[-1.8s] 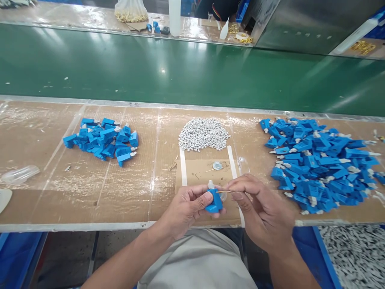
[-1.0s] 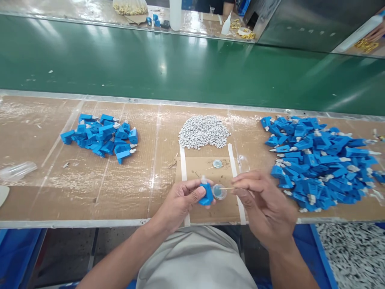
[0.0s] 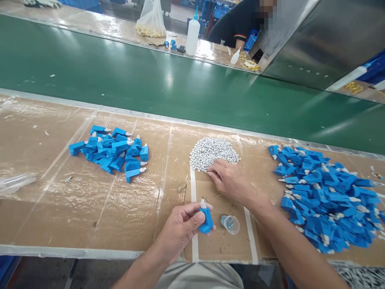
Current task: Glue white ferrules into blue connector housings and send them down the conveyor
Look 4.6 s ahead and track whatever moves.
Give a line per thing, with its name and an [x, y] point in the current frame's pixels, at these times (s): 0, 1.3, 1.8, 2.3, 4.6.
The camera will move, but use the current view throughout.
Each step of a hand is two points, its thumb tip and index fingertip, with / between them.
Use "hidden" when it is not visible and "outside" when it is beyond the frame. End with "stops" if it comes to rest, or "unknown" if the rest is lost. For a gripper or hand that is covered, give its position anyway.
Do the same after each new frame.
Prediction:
blue connector housing: [206, 220] [242, 233] [237, 229] [236, 229] hidden
small white ferrule: hidden [256, 221] [243, 221] [241, 221] hidden
left hand: [206, 213]/[213, 209] [245, 228]/[246, 218] [241, 226]/[235, 216] [240, 224]/[233, 217] unknown
right hand: [211, 171]/[209, 175] [259, 221]/[253, 222] [248, 223]/[244, 227] [245, 223]/[241, 220] [291, 175]/[290, 168]

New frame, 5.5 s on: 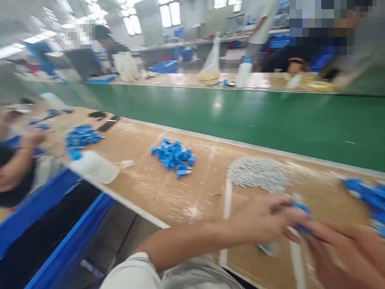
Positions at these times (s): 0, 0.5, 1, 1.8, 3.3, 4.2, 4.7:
blue connector housing: [301, 217] [260, 207] [256, 209] [273, 229] [259, 228] [239, 217] [238, 219]
thin glue applicator stick: hidden hidden [277, 232] [302, 235] [295, 232] [256, 206] hidden
left hand: [313, 213]/[312, 222] [266, 202]/[270, 206] [262, 204]/[265, 209] [278, 222]/[285, 235] [265, 222]/[273, 234] [240, 209]/[248, 216] [240, 209]/[249, 218]

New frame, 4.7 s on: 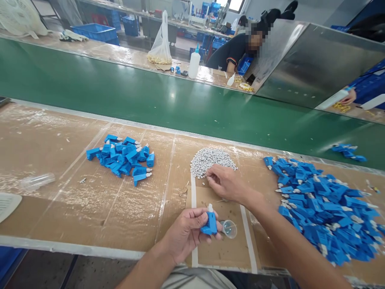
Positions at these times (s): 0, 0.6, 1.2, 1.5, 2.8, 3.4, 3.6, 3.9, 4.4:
blue connector housing: [209, 223] [209, 223] [208, 213] [227, 220] [237, 227] [198, 193] hidden hidden hidden
small pile of blue housings: [122, 157] [122, 157] [122, 157] [122, 157] [122, 157] [122, 157] [122, 157] [122, 157] [125, 165]
small white ferrule: hidden hidden [220, 191] [234, 209] [243, 216] hidden hidden hidden hidden
left hand: [210, 212]/[219, 218] [210, 213]/[218, 219] [208, 205]/[217, 208] [228, 210]/[235, 218] [245, 219]/[241, 223] [199, 186]/[197, 182] [138, 154]/[134, 146] [149, 170]/[149, 160] [132, 183]/[98, 149]
right hand: [211, 177]/[209, 180] [206, 182]/[206, 185] [218, 187]/[219, 194] [237, 207]/[236, 217] [246, 216]/[231, 203] [275, 229]/[251, 209] [273, 214]/[259, 207] unknown

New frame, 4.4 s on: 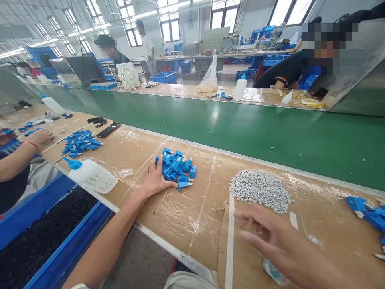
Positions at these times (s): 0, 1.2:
small pile of blue housings: [175, 168] [192, 130]
left hand: [178, 184]/[161, 153] [194, 133]/[186, 122]
right hand: [242, 230]/[233, 212] [213, 145]/[211, 136]

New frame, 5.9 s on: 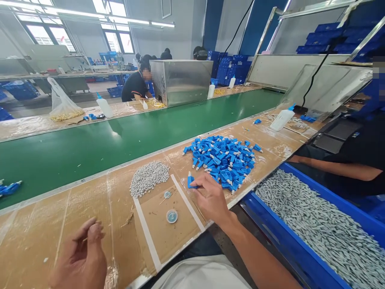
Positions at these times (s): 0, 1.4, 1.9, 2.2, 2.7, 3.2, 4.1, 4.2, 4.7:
blue connector housing: [192, 182] [148, 228] [151, 226] [160, 223] [162, 225] [163, 226] [157, 229] [154, 227] [149, 231]
thin glue applicator stick: hidden [176, 218] [177, 213] [174, 205] [165, 212] [164, 216] [172, 213] [171, 210] [170, 204]
right hand: [193, 188]/[189, 187] [174, 217]/[175, 219] [180, 207]/[179, 211] [180, 198]/[179, 198] [174, 208]/[167, 207] [172, 211]/[165, 214] [178, 212]/[174, 213] [177, 209]/[172, 209] [169, 183]/[169, 187]

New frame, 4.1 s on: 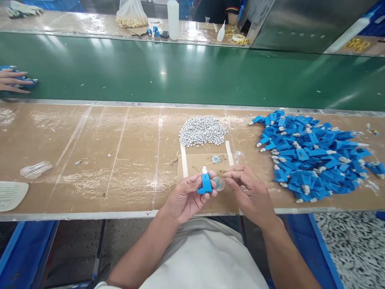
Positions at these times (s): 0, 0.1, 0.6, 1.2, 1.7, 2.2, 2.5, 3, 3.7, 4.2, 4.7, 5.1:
blue connector housing: [205, 183] [202, 179] [193, 179] [193, 177] [204, 170] [207, 172] [207, 173] [205, 174] stops
thin glue applicator stick: [221, 176] [221, 172] [212, 163] hidden hidden hidden hidden hidden hidden hidden hidden hidden
small white ferrule: hidden hidden hidden [221, 137] [226, 161] [227, 164] [218, 168] [210, 168] [212, 168] [212, 169] [211, 171] [209, 171]
left hand: [205, 181]/[213, 175] [200, 181]/[207, 173] [191, 174]/[199, 170] [192, 173]/[200, 169] [201, 167]/[208, 162] [205, 167]/[214, 163] [205, 167]/[214, 161] [203, 167]/[213, 162] [202, 167]/[213, 163] [206, 169]/[215, 170] [203, 168]/[213, 169] [204, 168]/[212, 164]
right hand: [230, 179]/[225, 177] [229, 175]/[222, 172] [220, 143]/[217, 146] [223, 139]/[222, 141] [228, 161]/[225, 157] [228, 165]/[226, 164] [218, 168]/[216, 167] [211, 168]/[212, 173] [213, 168]/[213, 174] [213, 167]/[215, 175] [210, 169]/[212, 175] [209, 170]/[211, 175]

